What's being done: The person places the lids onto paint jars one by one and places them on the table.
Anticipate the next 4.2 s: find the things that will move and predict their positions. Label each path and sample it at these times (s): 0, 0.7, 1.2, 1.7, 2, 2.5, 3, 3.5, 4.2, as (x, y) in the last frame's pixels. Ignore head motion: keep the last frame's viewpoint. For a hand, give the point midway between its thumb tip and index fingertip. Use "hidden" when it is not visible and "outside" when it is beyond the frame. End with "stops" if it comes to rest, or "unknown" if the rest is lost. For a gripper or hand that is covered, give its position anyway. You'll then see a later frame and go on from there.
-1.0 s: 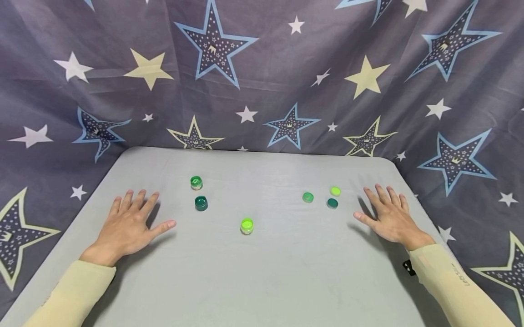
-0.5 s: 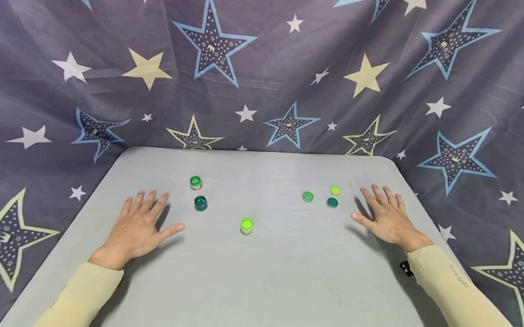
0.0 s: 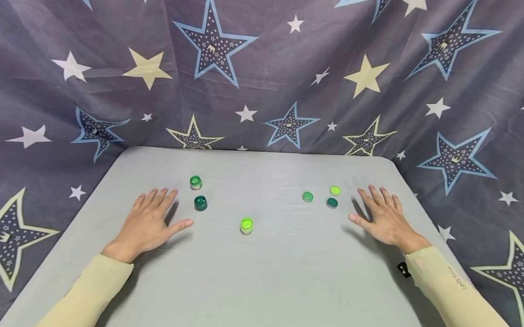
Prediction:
left hand: (178, 205) (188, 202) (196, 199) (197, 202) (198, 203) (199, 202) (198, 204) (199, 205) (202, 213)

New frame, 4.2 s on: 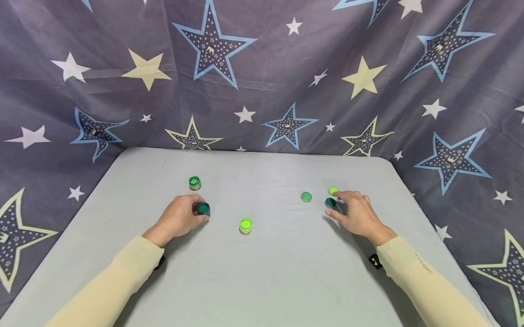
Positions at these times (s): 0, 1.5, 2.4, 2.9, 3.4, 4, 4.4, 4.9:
dark green paint jar: (203, 210) (214, 221) (221, 230) (224, 233) (229, 238) (234, 241) (238, 244) (244, 247)
dark green jar lid: (330, 203) (330, 202) (329, 204) (326, 206) (321, 208) (316, 212) (312, 215) (305, 221)
left hand: (201, 213) (213, 225) (219, 235) (223, 238) (227, 243) (233, 246) (236, 248) (241, 252)
right hand: (323, 201) (321, 202) (320, 203) (317, 206) (312, 208) (306, 212) (302, 215) (296, 223)

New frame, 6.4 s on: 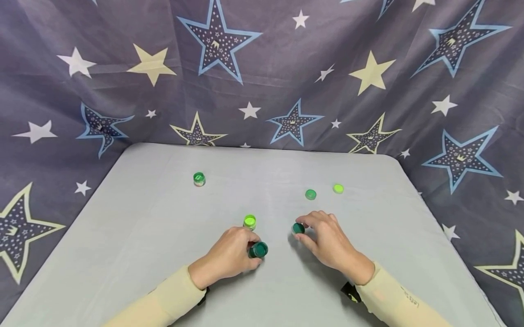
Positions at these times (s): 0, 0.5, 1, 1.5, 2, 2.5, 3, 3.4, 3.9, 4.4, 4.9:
dark green jar lid: (298, 229) (294, 231) (290, 237) (283, 245) (276, 250) stops
right hand: (288, 229) (285, 233) (280, 238) (273, 246) (267, 252) stops

